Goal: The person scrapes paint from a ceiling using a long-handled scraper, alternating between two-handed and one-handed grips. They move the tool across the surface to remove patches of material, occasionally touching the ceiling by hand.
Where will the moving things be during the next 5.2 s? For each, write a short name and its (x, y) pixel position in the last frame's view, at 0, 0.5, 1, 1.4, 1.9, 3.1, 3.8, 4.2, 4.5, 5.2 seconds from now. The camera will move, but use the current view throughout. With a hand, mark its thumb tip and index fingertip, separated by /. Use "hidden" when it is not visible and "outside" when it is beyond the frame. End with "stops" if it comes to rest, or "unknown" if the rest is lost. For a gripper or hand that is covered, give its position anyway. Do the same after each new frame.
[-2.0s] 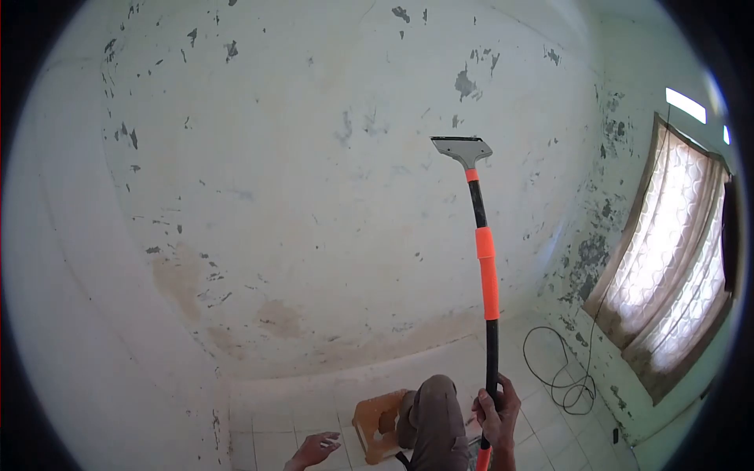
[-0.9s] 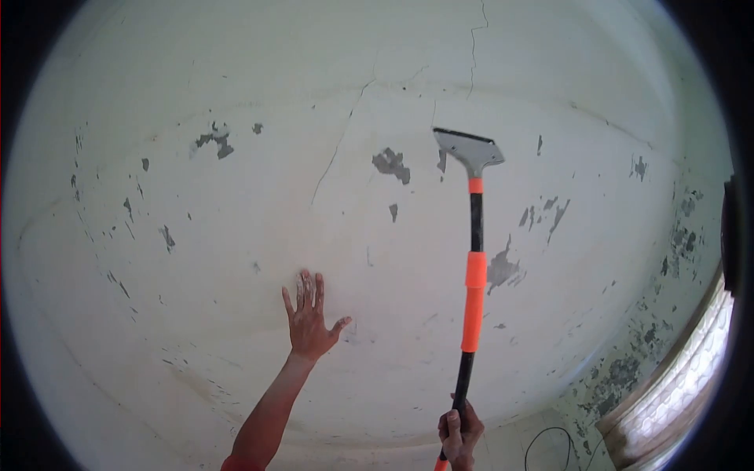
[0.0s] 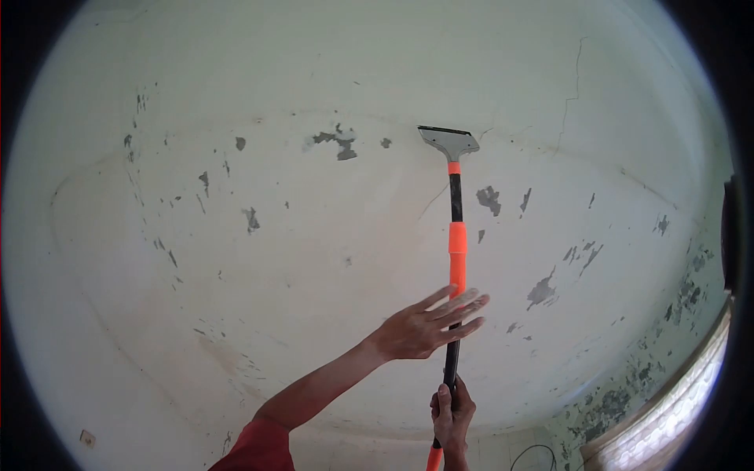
orange and black long-handled scraper: (456, 304) (417, 283) (413, 277) (412, 264) (417, 279) (487, 231) (469, 232) (479, 252) (464, 245) (448, 238)
left hand: (456, 330)/(475, 319) (440, 305)/(424, 309) (417, 299)/(407, 301) (415, 293)/(406, 293) (417, 301)/(412, 301) (504, 258)/(498, 259) (480, 264)/(476, 263) (494, 282)/(489, 282) (474, 274)/(471, 273) (460, 271)/(457, 270)
right hand: (445, 384)/(444, 375) (416, 435)/(411, 418) (427, 434)/(431, 412) (430, 427)/(433, 406) (444, 435)/(443, 415) (568, 382)/(568, 371) (560, 384)/(562, 377) (561, 399)/(565, 394) (545, 391)/(545, 395) (532, 394)/(533, 384)

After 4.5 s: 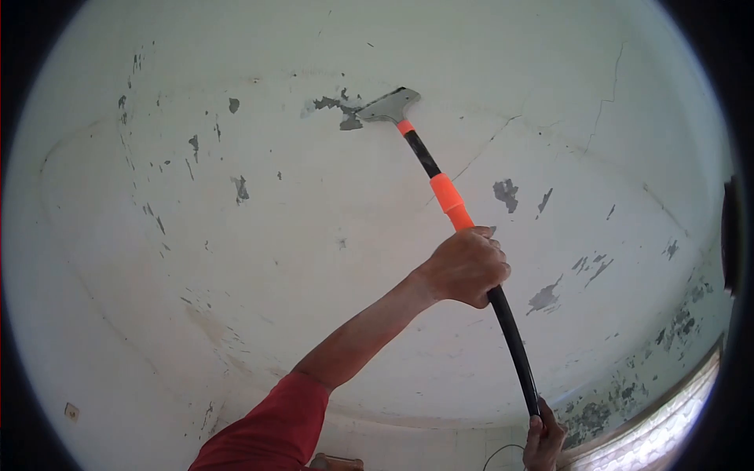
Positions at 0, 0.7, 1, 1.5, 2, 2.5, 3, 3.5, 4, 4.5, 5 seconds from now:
orange and black long-handled scraper: (474, 246) (457, 237) (457, 238) (428, 211) (425, 214) (410, 200) (386, 190) (371, 188) (345, 164) (371, 185) (386, 215)
left hand: (482, 281)/(478, 281) (467, 278)/(465, 277) (464, 277)/(464, 277) (434, 252)/(432, 252) (433, 253)/(431, 252) (422, 245)/(419, 241) (409, 235)/(405, 235) (395, 226)/(394, 226) (370, 199)/(368, 199) (390, 225)/(387, 225) (389, 255)/(389, 251)
right hand: (536, 415)/(534, 417) (523, 417)/(525, 406) (521, 421)/(525, 408) (511, 409)/(518, 392) (515, 404)/(523, 383) (517, 397)/(524, 377) (510, 388)/(519, 367) (502, 383)/(510, 359) (486, 359)/(492, 339) (498, 385)/(506, 362) (461, 404)/(468, 385)

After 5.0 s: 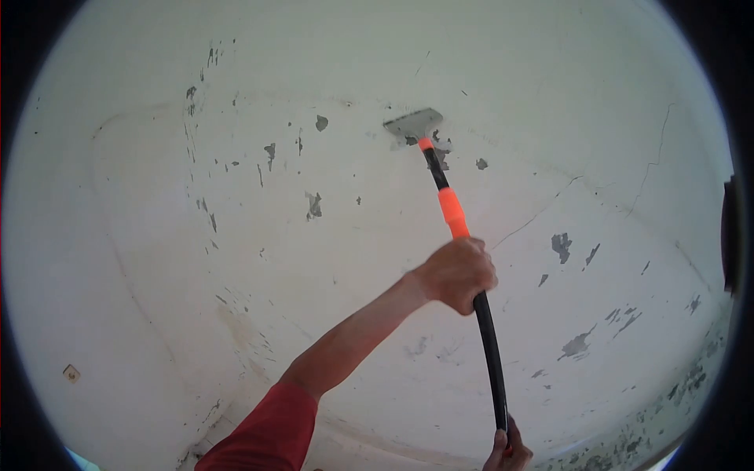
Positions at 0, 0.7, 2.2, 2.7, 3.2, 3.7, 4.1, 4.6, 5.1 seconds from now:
orange and black long-handled scraper: (467, 256) (452, 253) (473, 269) (472, 276) (470, 274) (469, 266) (466, 271) (462, 242) (457, 260)
left hand: (465, 292)/(467, 288) (449, 292)/(451, 287) (456, 297)/(460, 298) (473, 313)/(467, 311) (466, 313)/(458, 312) (462, 303)/(459, 300) (456, 309)/(453, 307) (463, 290)/(457, 289) (458, 304)/(450, 304)
right hand: (503, 430)/(511, 414) (480, 431)/(490, 415) (452, 455)/(434, 456) (448, 455)/(435, 439) (452, 461)/outside (456, 455)/(440, 470) (456, 460)/outside (458, 455)/(443, 466) outside/(445, 444)

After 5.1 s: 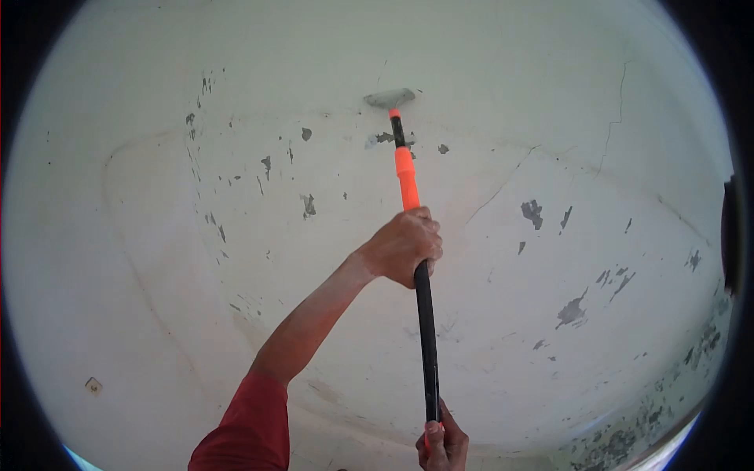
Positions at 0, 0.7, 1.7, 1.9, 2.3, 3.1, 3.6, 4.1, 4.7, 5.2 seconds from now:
orange and black long-handled scraper: (416, 225) (407, 203) (382, 153) (361, 131) (393, 202) (373, 180) (390, 221) (479, 153) (538, 143) (543, 139)
left hand: (425, 264)/(417, 263) (413, 241)/(406, 238) (397, 188)/(388, 183) (377, 172)/(369, 169) (398, 239)/(391, 236) (385, 217)/(378, 213) (397, 244)/(392, 243) (490, 189)/(481, 185) (540, 184)/(530, 179) (543, 179)/(536, 175)
right hand: (435, 424)/(433, 397) (414, 405)/(426, 375) (418, 356)/(430, 334) (391, 345)/(411, 315) (429, 394)/(428, 364) (415, 375)/(419, 341) (417, 398)/(422, 368) (464, 372)/(473, 337) (528, 367)/(527, 333) (534, 365)/(532, 329)

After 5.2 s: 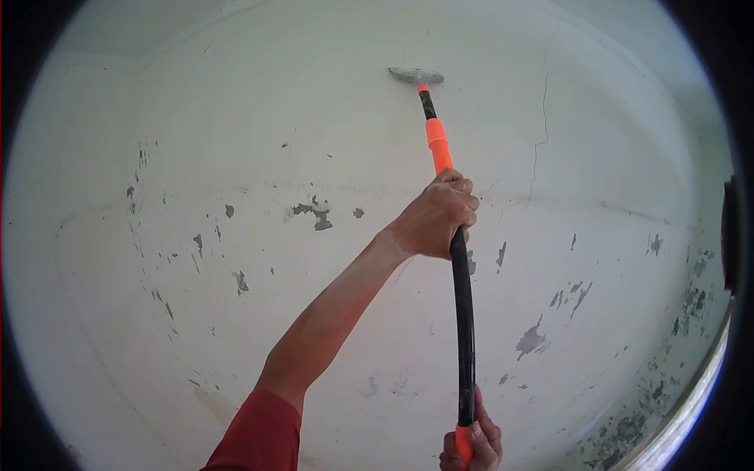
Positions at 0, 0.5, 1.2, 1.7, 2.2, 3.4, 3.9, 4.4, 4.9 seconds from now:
orange and black long-handled scraper: (449, 188) (455, 158) (451, 131) (449, 125) (448, 119) (434, 45) (438, 57) (406, 72) (376, 40)
left hand: (458, 229)/(447, 228) (462, 197)/(452, 195) (457, 177)/(447, 172) (455, 167)/(445, 163) (451, 156)/(442, 150) (438, 76)/(430, 66) (446, 89)/(436, 79) (413, 106)/(405, 99) (384, 67)/(378, 61)
right hand: (476, 421)/(471, 384) (489, 397)/(481, 367) (491, 379)/(487, 342) (494, 381)/(480, 343) (497, 371)/(483, 337) (511, 256)/(489, 233) (508, 267)/(486, 235) (483, 295)/(465, 262) (434, 207)/(426, 189)

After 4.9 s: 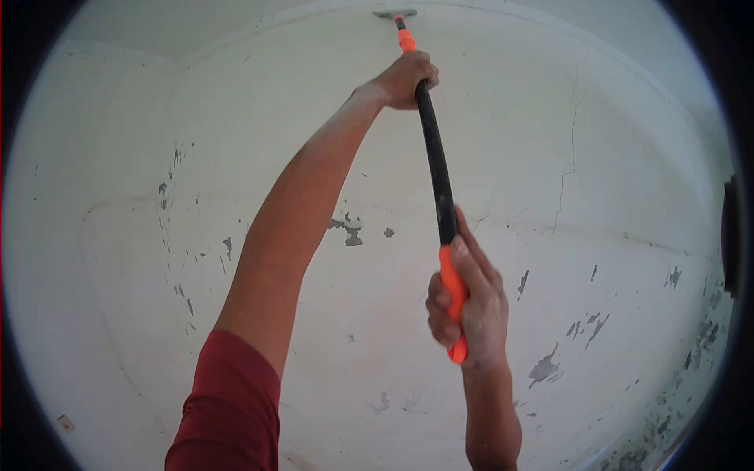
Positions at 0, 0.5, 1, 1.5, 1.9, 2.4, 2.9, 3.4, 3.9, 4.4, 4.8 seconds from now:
orange and black long-handled scraper: (416, 69) (389, 77) (365, 64) (354, 62) (377, 67) (424, 80) (452, 83) (483, 84) (506, 88) (534, 95) (546, 98)
left hand: (422, 94)/(416, 88) (394, 97)/(392, 93) (371, 88)/(370, 84) (358, 81)/(356, 79) (384, 87)/(380, 87) (442, 115)/(430, 113) (454, 117)/(448, 119) (484, 121)/(479, 120) (503, 126)/(499, 122) (529, 129)/(528, 127) (540, 130)/(539, 129)
right hand: (463, 237)/(457, 218) (408, 251)/(408, 228) (372, 223)/(377, 204) (341, 216)/(354, 197) (376, 241)/(380, 216) (441, 241)/(438, 219) (479, 245)/(469, 225) (517, 254)/(505, 233) (548, 255)/(531, 237) (580, 259)/(561, 238) (592, 261)/(572, 242)

